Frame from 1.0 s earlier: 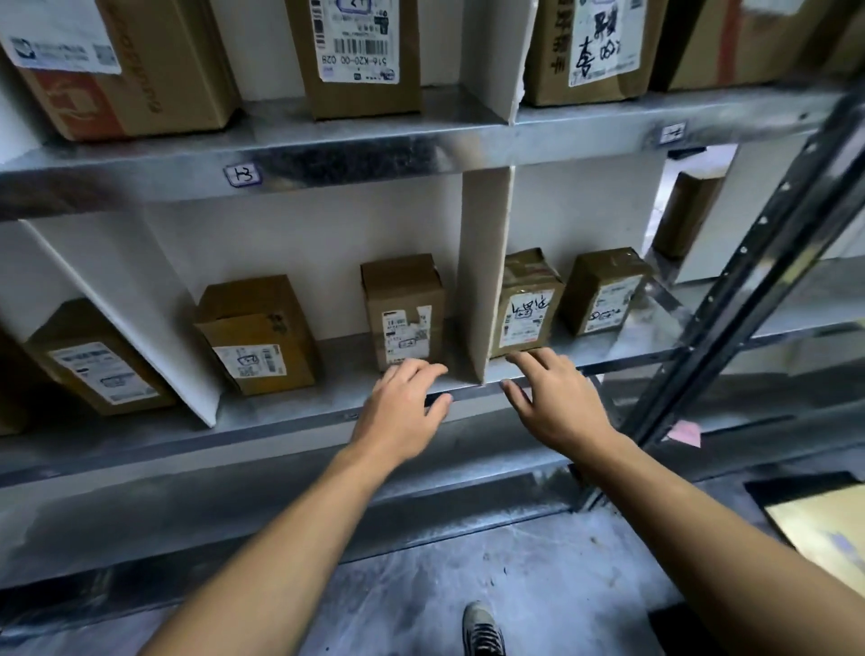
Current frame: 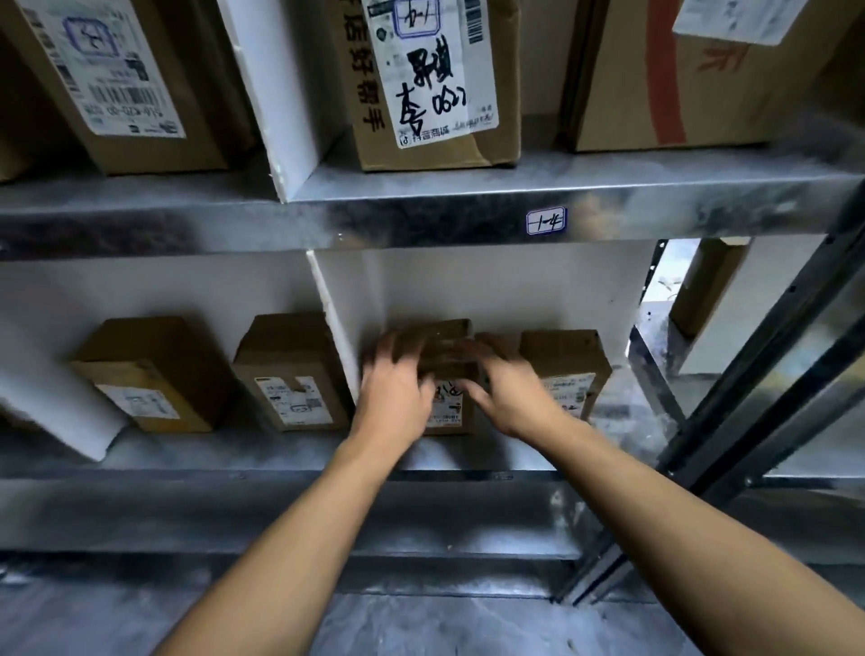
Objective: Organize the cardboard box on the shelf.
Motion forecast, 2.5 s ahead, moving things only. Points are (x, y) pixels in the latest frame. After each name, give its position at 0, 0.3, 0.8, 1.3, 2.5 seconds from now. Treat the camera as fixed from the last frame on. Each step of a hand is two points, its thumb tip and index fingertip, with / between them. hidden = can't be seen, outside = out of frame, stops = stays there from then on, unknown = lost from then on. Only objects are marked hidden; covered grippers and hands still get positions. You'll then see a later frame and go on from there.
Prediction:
left hand: (428, 375)/(418, 335) (435, 373)/(426, 345) (445, 368)/(437, 339) (547, 368)/(544, 335) (566, 385)/(566, 362)
right hand: (461, 385)/(457, 344) (475, 380)/(467, 353) (484, 376)/(473, 348) (593, 367)/(587, 337) (610, 378)/(605, 357)

